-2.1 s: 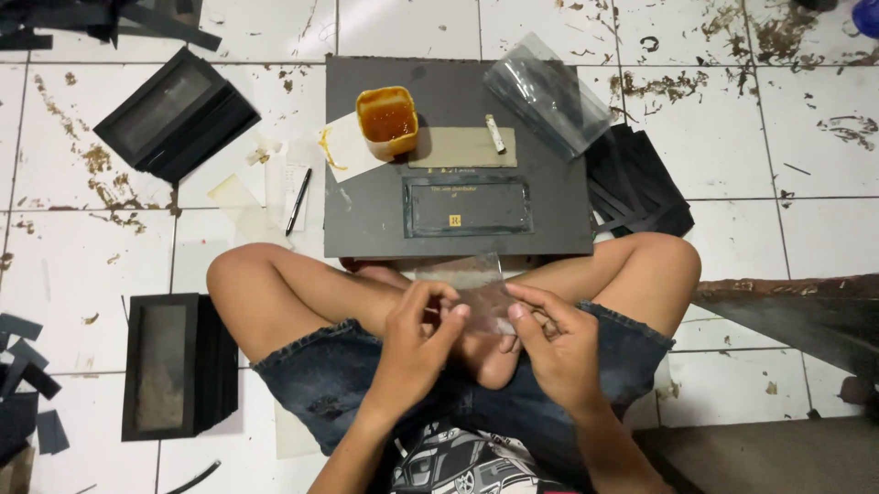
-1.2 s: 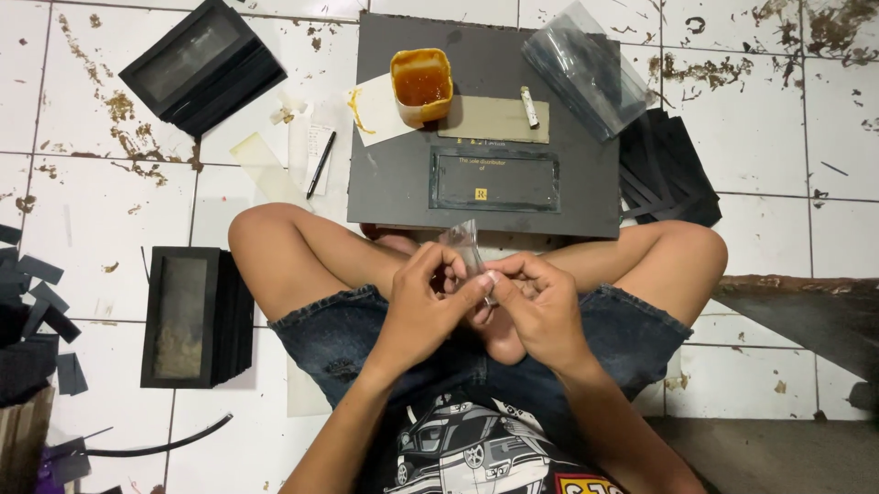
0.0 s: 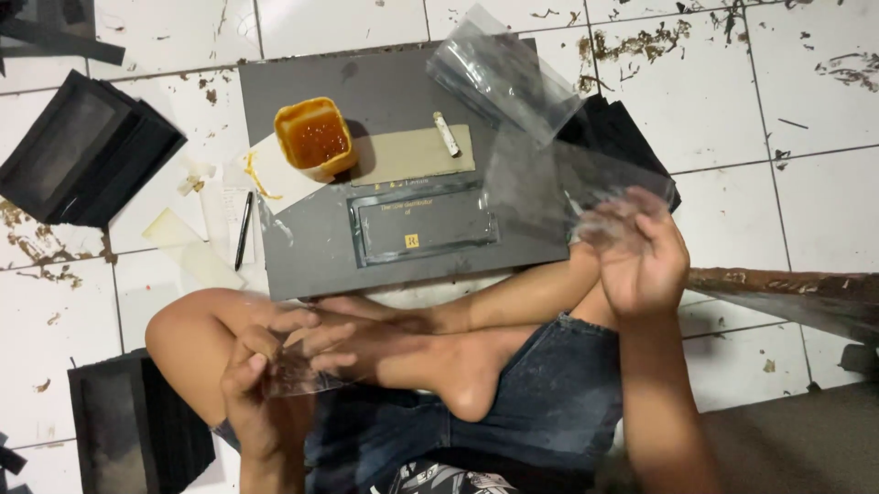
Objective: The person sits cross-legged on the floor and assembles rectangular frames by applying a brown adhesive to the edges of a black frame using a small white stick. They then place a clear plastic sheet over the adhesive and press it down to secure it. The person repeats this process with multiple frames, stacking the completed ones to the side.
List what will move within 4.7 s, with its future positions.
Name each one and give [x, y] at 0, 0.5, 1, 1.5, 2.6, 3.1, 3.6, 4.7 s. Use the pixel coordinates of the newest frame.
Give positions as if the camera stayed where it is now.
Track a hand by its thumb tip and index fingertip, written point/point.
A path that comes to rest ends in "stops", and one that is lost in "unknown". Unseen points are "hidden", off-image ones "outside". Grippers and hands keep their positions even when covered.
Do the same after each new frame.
clear plastic sheet: [299, 350] [373, 337] [434, 328] [441, 333] [444, 327] [440, 331] [276, 359] [366, 336]
clear plastic sheet: [570, 189] [503, 82] [503, 82] [503, 82] [503, 82] [503, 82] [503, 82] hidden
clear plastic sheet: hidden hidden hidden [448, 330] [449, 325] [449, 328] [559, 301] [492, 73]
left hand: [257, 357]/[270, 372] [335, 318]/[350, 335] [363, 323]/[347, 304] [443, 348]/[433, 301] [459, 348]/[451, 296] [433, 343]/[438, 298] [248, 334]/[230, 294] [308, 329]/[309, 287]
right hand: [642, 218]/[633, 190] [564, 212]/[553, 199] [545, 324]/[528, 291] [470, 317]/[458, 316] [465, 315]/[457, 324] [457, 322]/[462, 333] [624, 251]/[617, 267] [548, 177]/[542, 182]

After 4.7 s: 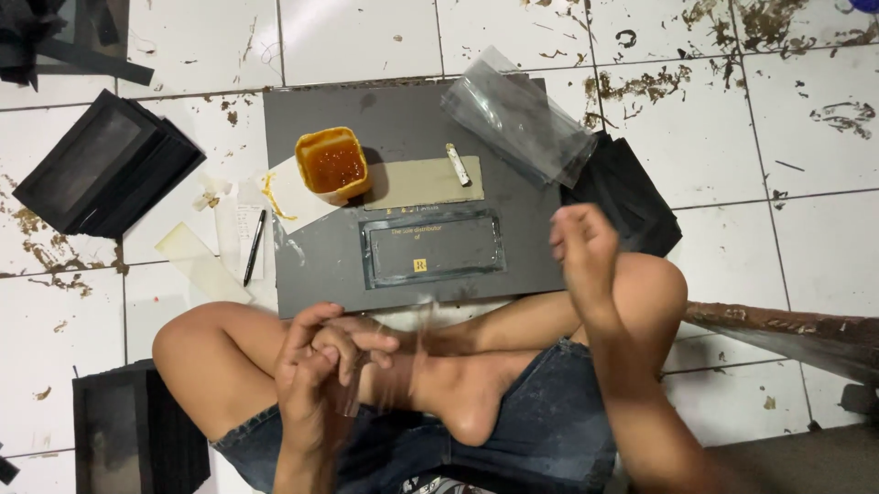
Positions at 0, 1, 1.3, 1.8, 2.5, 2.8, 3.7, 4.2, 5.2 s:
clear plastic sheet: [385, 357] [441, 280] [443, 240] [437, 241] [437, 242] [437, 244] [433, 246] [430, 244] [419, 248]
left hand: [330, 346]/[334, 306] [369, 277]/[375, 258] [374, 250]/[379, 233] [377, 243]/[383, 227] [380, 241]/[385, 225] [383, 240]/[386, 225] [368, 262]/[364, 237] [363, 269]/[365, 243] [360, 230]/[345, 219]
right hand: [563, 217]/[556, 221] [537, 259]/[526, 236] [536, 224]/[537, 200] [516, 228]/[516, 204] [502, 240]/[501, 216] [497, 245]/[495, 222] [495, 246]/[495, 222] [492, 248]/[493, 222] [382, 279]/[362, 260]

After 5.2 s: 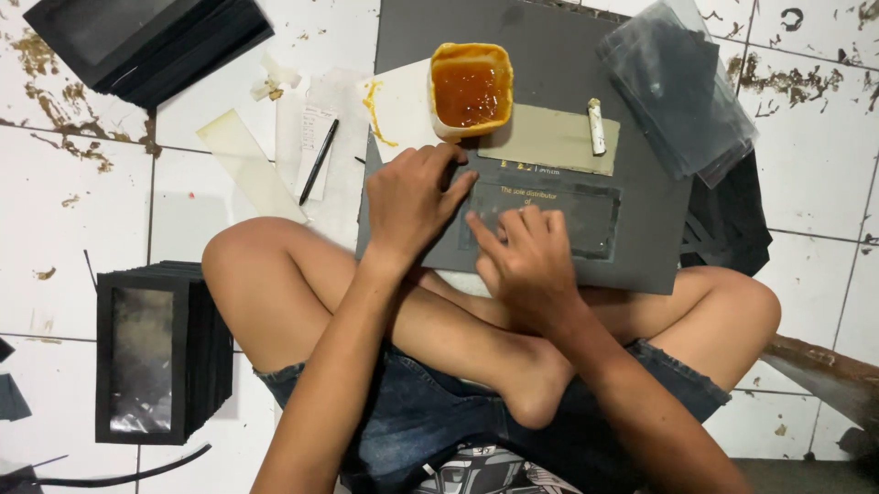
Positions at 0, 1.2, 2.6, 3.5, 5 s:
black rectangular frame: [540, 218] [536, 214] [547, 214] [524, 204] [541, 213]
left hand: [470, 179]/[458, 162] [470, 179]/[459, 158] [474, 208]/[485, 183] [585, 196]/[610, 173] [446, 274]/[473, 243]
right hand: [483, 242]/[467, 215] [541, 223]/[540, 230] [623, 278]/[615, 284] [609, 285]/[607, 284] [501, 296]/[495, 254]

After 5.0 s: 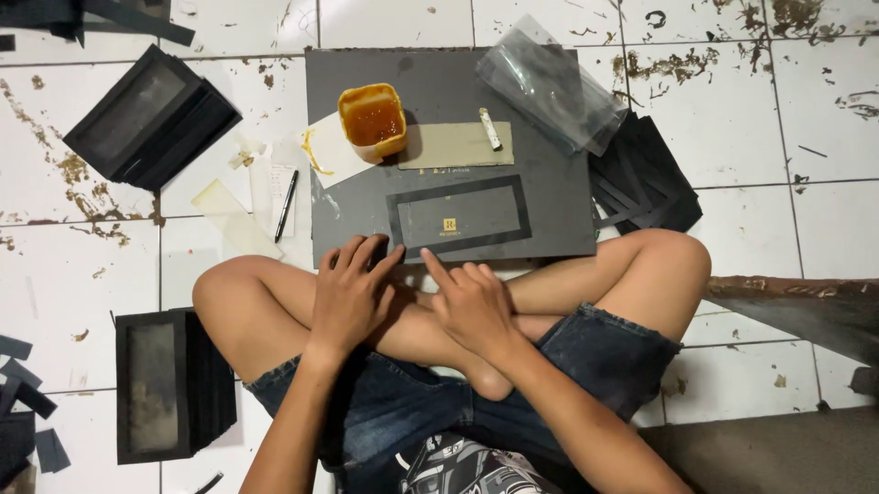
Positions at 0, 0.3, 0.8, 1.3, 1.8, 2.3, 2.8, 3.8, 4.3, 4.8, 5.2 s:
left hand: [389, 281]/[404, 249] [384, 280]/[400, 249] [370, 260]/[383, 239] [402, 229]/[390, 198] [422, 202]/[430, 173] [491, 203]/[504, 177] [510, 237]/[507, 171] [410, 246]/[397, 208] [398, 232]/[383, 197] [408, 200]/[401, 190] [407, 208]/[396, 176]
right hand: [441, 292]/[424, 254] [471, 280]/[457, 241] [514, 267]/[515, 222] [443, 217]/[440, 191] [531, 206]/[520, 178] [526, 248]/[516, 221] [531, 231]/[520, 198] [458, 270]/[453, 235] [545, 251]/[551, 225] [550, 253]/[555, 231] [553, 251]/[555, 232]

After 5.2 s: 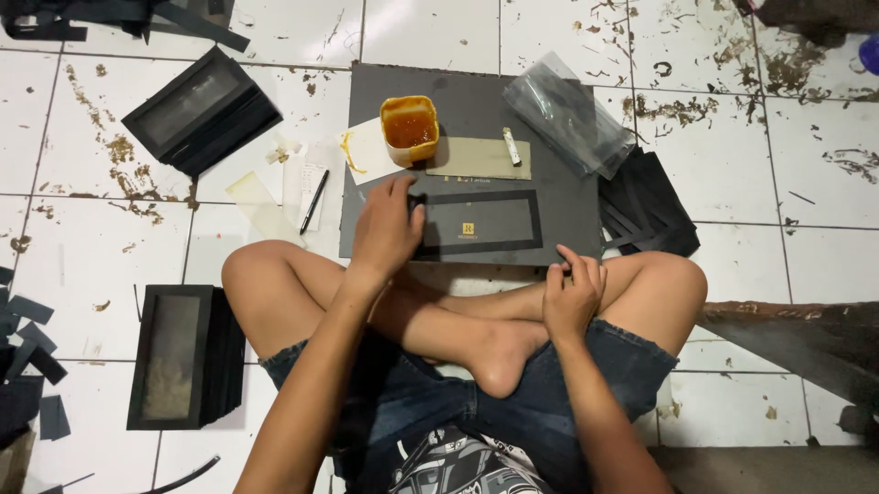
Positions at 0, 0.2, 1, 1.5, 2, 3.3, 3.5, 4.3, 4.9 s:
black rectangular frame: [478, 222] [478, 223] [593, 294] [465, 296] [453, 289] [145, 356] [147, 351] [126, 347] [151, 340]
clear plastic sheet: [478, 222] [478, 223] [593, 294] [465, 296] [453, 289] [145, 356] [147, 351] [126, 347] [151, 340]
left hand: [420, 210]/[413, 180] [421, 221]/[410, 198] [522, 285]/[538, 271] [398, 295]/[401, 283] [365, 280]/[366, 286] [106, 424]/[94, 421] [114, 423]/[103, 421] [153, 392]/[73, 386] [185, 376]/[110, 357]
right hand: [553, 267]/[556, 248] [549, 267]/[552, 249] [584, 268]/[576, 242] [528, 296]/[522, 282] [526, 302]/[514, 307] [164, 287]/[154, 282] [163, 284]/[149, 280] [134, 276]/[121, 267] [159, 276]/[145, 269]

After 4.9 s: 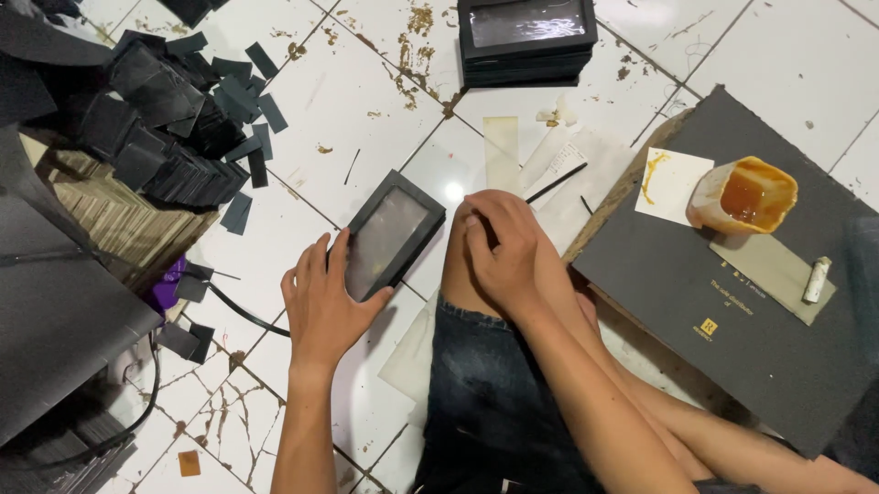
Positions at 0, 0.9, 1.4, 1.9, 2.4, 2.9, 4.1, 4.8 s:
black rectangular frame: [383, 239] [373, 263] stops
black rectangular frame: hidden hidden [876, 438] outside outside [756, 350] [748, 358] [724, 348]
clear plastic sheet: [383, 239] [373, 263] stops
left hand: [391, 292]/[347, 231] [635, 377]/[639, 374] [703, 438]/[662, 430] [688, 418]/[669, 422] [711, 428]/[685, 436] [638, 376]/[627, 389] [706, 320]/[728, 295] [665, 281]/[699, 276]
right hand: [469, 212]/[461, 197] [670, 450]/[669, 423] [854, 440]/[869, 439] outside outside [787, 434]/[800, 416] [784, 427]/[808, 414] [778, 405]/[802, 394]

